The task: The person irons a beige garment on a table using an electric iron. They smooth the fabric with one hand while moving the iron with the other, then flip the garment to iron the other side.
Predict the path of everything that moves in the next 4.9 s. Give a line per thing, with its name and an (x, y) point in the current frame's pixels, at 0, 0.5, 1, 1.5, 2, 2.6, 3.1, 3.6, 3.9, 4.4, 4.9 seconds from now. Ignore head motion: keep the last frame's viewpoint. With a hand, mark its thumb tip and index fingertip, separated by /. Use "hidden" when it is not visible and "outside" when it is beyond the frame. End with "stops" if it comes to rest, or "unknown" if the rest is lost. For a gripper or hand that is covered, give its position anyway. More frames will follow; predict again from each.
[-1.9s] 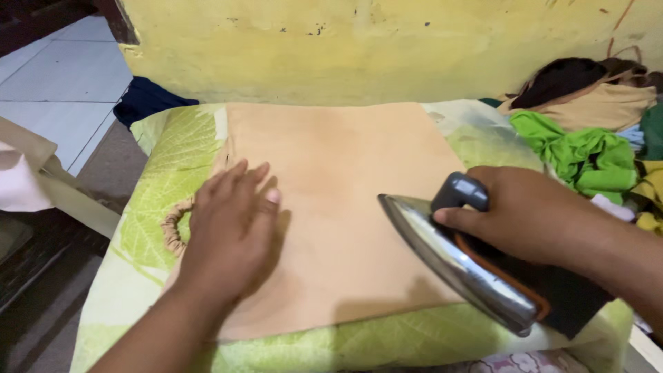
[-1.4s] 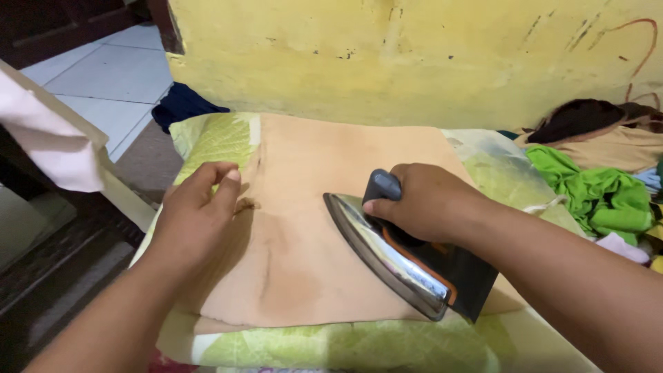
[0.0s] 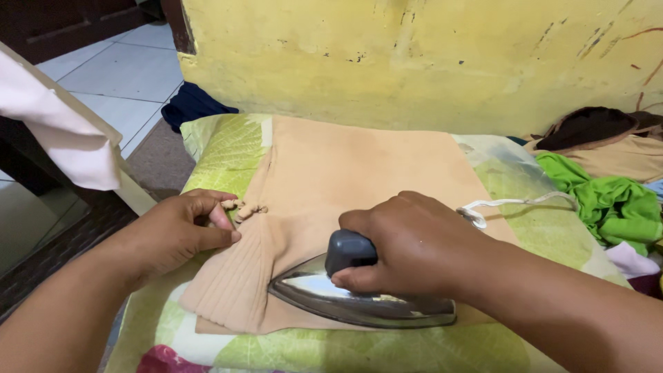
grey and chrome electric iron: (363, 285) (342, 281) (275, 279) (270, 308) (263, 288) (326, 263) (280, 254) (319, 241) (393, 248) (359, 299) (328, 282)
left hand: (239, 236)/(223, 239) (236, 218)/(241, 223) (170, 147)/(210, 188) (179, 153)/(213, 193) (178, 151)/(213, 194) (188, 206)/(196, 226) (201, 284)/(179, 292) (207, 283)/(181, 292) (200, 284)/(189, 273) (212, 281)/(182, 292) (213, 287)/(180, 293)
right hand: (339, 285)/(355, 252) (331, 280)/(343, 248) (242, 274)/(256, 232) (241, 314)/(259, 271) (245, 294)/(256, 249) (297, 246)/(319, 221) (252, 243)/(273, 216) (282, 217)/(308, 193) (350, 215)/(383, 199) (350, 306)/(370, 271) (323, 297)/(333, 249)

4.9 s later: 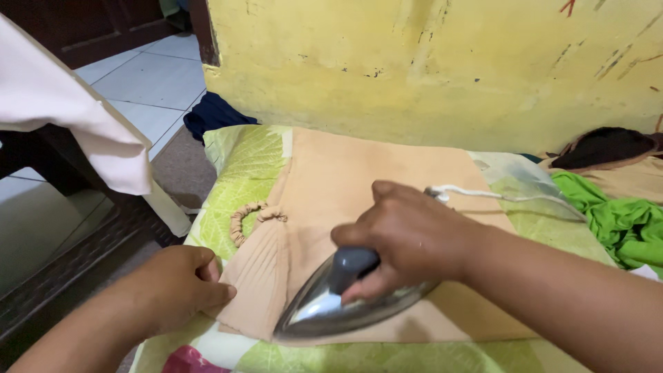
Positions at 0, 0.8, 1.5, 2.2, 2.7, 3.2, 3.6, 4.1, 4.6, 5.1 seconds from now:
grey and chrome electric iron: (354, 292) (358, 275) (347, 311) (348, 223) (353, 274) (355, 291) (345, 227) (357, 193) (479, 231) (529, 240)
beige garment: (365, 233) (367, 232) (364, 234) (365, 235) (365, 236) (371, 235) (375, 233) (370, 235) (381, 238) (381, 238)
left hand: (237, 292)/(206, 297) (241, 288)/(226, 282) (267, 263)/(235, 255) (265, 266)/(244, 239) (263, 257)/(245, 251) (262, 209)/(251, 203) (269, 214)/(252, 197) (285, 220)/(272, 192) (297, 223)/(290, 201) (295, 221)/(289, 201)
right hand: (350, 307)/(359, 260) (324, 196)/(336, 223) (301, 227)/(332, 259) (312, 166)/(340, 173) (309, 201)/(344, 220) (307, 218)/(345, 232) (308, 174)/(332, 164) (325, 148)/(349, 138) (452, 186)/(483, 186) (491, 186)/(526, 199)

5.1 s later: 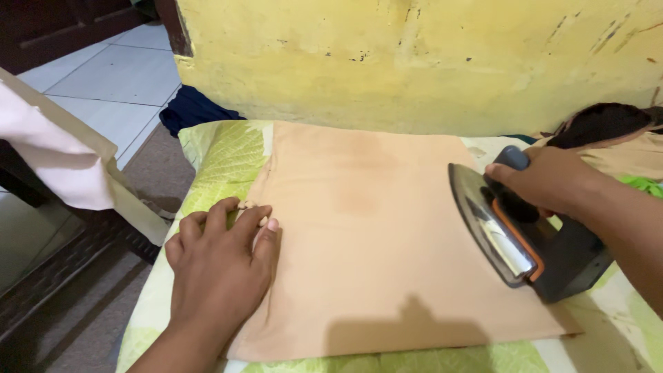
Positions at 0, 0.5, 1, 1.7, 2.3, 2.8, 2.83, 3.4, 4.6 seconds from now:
grey and chrome electric iron: (528, 226) (414, 266) (344, 195) (337, 179) (333, 179) (345, 187) (347, 190) (381, 201) (528, 246)
left hand: (273, 229)/(266, 206) (270, 225)/(219, 180) (282, 233)/(239, 176) (284, 231)/(236, 181) (281, 232)/(238, 184) (271, 231)/(244, 184) (270, 232)/(247, 185) (267, 239)/(270, 196) (266, 238)/(266, 207)
right hand: (486, 171)/(523, 182) (366, 221)/(394, 212) (306, 163)/(334, 144) (303, 145)/(327, 129) (300, 146)/(327, 132) (303, 148)/(327, 134) (305, 153)/(328, 139) (348, 169)/(371, 155) (486, 206)/(511, 206)

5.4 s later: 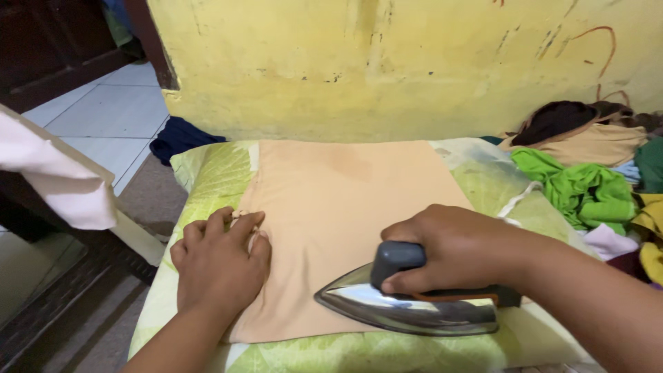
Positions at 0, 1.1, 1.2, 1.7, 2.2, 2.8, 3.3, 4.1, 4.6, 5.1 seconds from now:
grey and chrome electric iron: (416, 295) (452, 190) (470, 183) (525, 193) (533, 188) (533, 188) (533, 188) (523, 190) (511, 202) (439, 246)
beige garment: (352, 236) (352, 236) (352, 236) (352, 236) (352, 236) (362, 237) (364, 249) (373, 254) stops
left hand: (261, 239)/(258, 213) (265, 239)/(260, 212) (266, 240)/(261, 212) (267, 239)/(262, 212) (271, 241)/(244, 209) (270, 227)/(255, 220) (269, 248)/(274, 228) (283, 238)/(258, 224) (268, 240)/(256, 230) (268, 240)/(257, 229)
right hand: (386, 294)/(395, 268) (420, 161)/(446, 148) (440, 156)/(467, 149) (501, 157)/(538, 146) (466, 241)/(473, 227) (471, 237)/(465, 221) (510, 260)/(494, 247) (513, 159)/(534, 148) (478, 174)/(505, 170) (417, 242)/(433, 205)

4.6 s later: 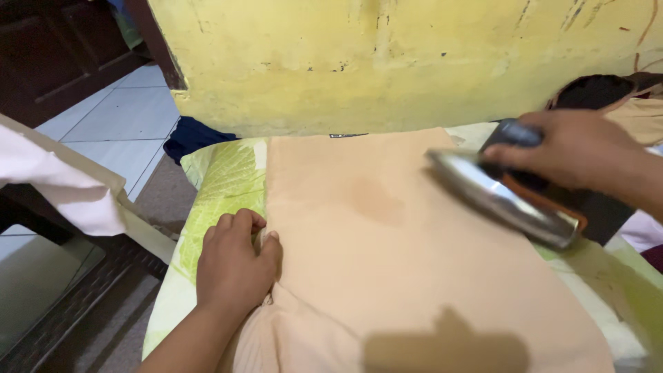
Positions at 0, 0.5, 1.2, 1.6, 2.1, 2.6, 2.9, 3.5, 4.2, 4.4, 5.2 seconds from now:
grey and chrome electric iron: (530, 189) (450, 239) (480, 161) (487, 161) (512, 237) (508, 245) (470, 177) (469, 149) (440, 219) (407, 234) (330, 202)
left hand: (273, 237)/(261, 228) (273, 237)/(261, 227) (276, 233)/(262, 227) (276, 235)/(263, 228) (274, 236)/(260, 229) (275, 233)/(260, 227) (277, 233)/(263, 226) (276, 233)/(262, 226) (265, 229)/(252, 225) (240, 217)/(231, 213) (227, 214)/(222, 215)
right hand: (493, 160)/(523, 154) (427, 236)/(444, 195) (447, 131)/(489, 124) (452, 127)/(494, 127) (473, 201)/(504, 206) (485, 234)/(511, 199) (443, 162)/(481, 137) (438, 116)/(478, 119) (399, 185)/(425, 180) (366, 203)/(397, 198) (293, 174)/(319, 161)

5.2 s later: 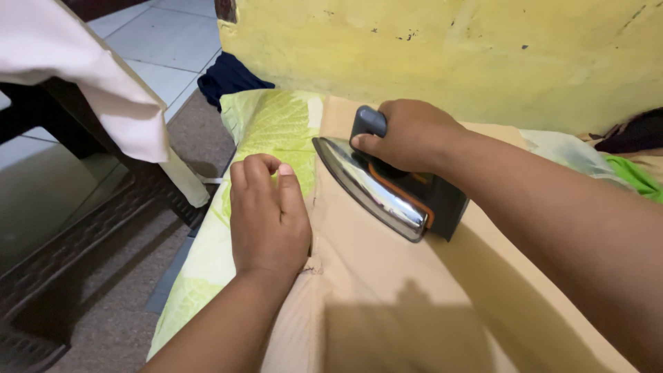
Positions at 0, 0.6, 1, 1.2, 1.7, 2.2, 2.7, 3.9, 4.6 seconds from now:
grey and chrome electric iron: (392, 181) (434, 248) (401, 220) (377, 193) (385, 202) (455, 244) (398, 184) (448, 223) (482, 235)
left hand: (286, 171)/(277, 171) (287, 172)/(276, 170) (293, 172)/(281, 170) (297, 173)/(281, 171) (303, 175)/(284, 170) (319, 187)/(292, 177) (316, 197)/(294, 175) (312, 200)/(312, 182) (314, 199)/(318, 176)
right hand: (356, 143)/(382, 135) (392, 212)/(420, 203) (369, 185)/(399, 168) (344, 156)/(373, 138) (348, 166)/(381, 152) (423, 205)/(457, 190) (368, 149)/(397, 127) (414, 184)/(449, 168) (451, 195)/(486, 182)

